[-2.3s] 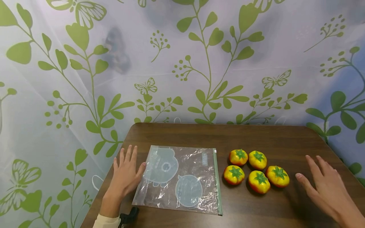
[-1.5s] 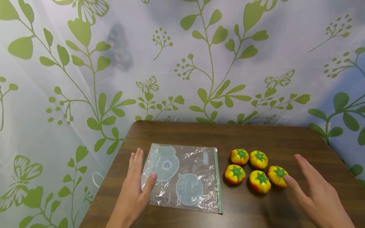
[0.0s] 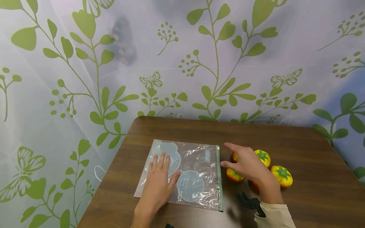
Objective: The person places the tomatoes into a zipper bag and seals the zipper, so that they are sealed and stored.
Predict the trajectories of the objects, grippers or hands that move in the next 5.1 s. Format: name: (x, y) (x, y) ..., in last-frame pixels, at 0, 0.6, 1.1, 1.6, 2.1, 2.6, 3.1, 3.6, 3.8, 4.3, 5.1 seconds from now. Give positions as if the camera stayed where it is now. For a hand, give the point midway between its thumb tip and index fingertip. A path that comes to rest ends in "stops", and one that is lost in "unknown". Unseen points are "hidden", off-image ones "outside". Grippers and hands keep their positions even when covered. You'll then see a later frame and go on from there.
clear zipper bag with blue cartoon print: (181, 174) (181, 173) (179, 172) (177, 171) (175, 170) (175, 170) (174, 168) stops
left hand: (176, 164) (181, 177) (177, 176) (173, 174) (172, 173) (172, 172) (172, 173) (171, 168) (174, 165) (191, 171) (214, 180)
right hand: (225, 154) (220, 156) (220, 157) (218, 163) (213, 161) (211, 158) stops

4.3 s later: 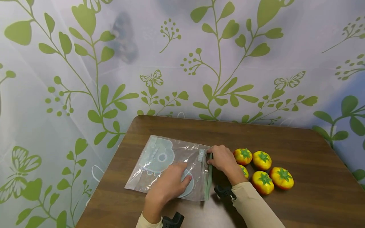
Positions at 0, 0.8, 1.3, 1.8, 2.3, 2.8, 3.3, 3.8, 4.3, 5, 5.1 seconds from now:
left hand: (192, 172) (215, 182) (208, 182) (205, 184) (204, 184) (203, 180) (202, 178) stops
right hand: (210, 158) (210, 159) (210, 159) (210, 159) (210, 160) (211, 158) (222, 156) (242, 158) (269, 165) (299, 181) (300, 183)

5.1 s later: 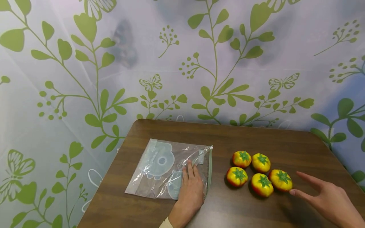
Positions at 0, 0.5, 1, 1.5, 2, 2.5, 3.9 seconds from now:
yellow-red tomato with green top: (281, 181) (281, 181) (281, 180) (286, 180) (287, 176) (276, 170) (226, 159)
right hand: (299, 183) (296, 184) (291, 181) (294, 179) (297, 176) (285, 170) (232, 159)

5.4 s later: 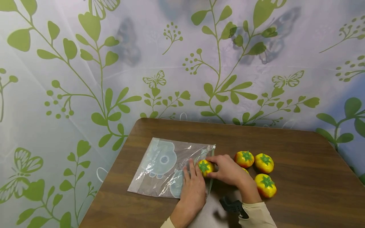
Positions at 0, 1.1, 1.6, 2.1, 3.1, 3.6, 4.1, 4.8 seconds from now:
yellow-red tomato with green top: (205, 168) (198, 165) (190, 165) stops
right hand: (208, 168) (205, 165) (202, 170) (208, 163) (258, 162) (279, 173) (282, 181) (275, 184)

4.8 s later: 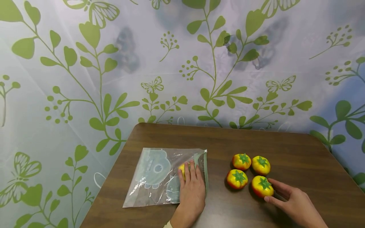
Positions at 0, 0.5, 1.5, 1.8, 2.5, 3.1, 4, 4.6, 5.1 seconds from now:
yellow-red tomato with green top: (262, 187) (264, 188) (261, 177) (251, 171) (223, 166) (213, 170) (206, 172) (202, 174) (199, 174)
right hand: (269, 188) (271, 188) (268, 178) (257, 173) (228, 167) (217, 171) (209, 174) (203, 175) (201, 175)

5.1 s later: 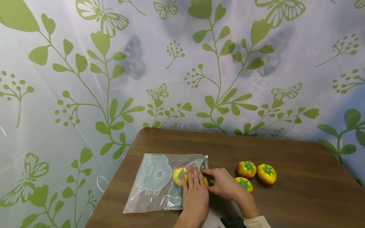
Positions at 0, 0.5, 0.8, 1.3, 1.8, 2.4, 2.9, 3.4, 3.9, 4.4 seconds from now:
yellow-red tomato with green top: (202, 181) (194, 180) (189, 180) stops
right hand: (204, 181) (202, 181) (200, 181) (203, 180) (218, 179) (248, 176) (260, 175) (276, 175) (288, 177) (287, 177)

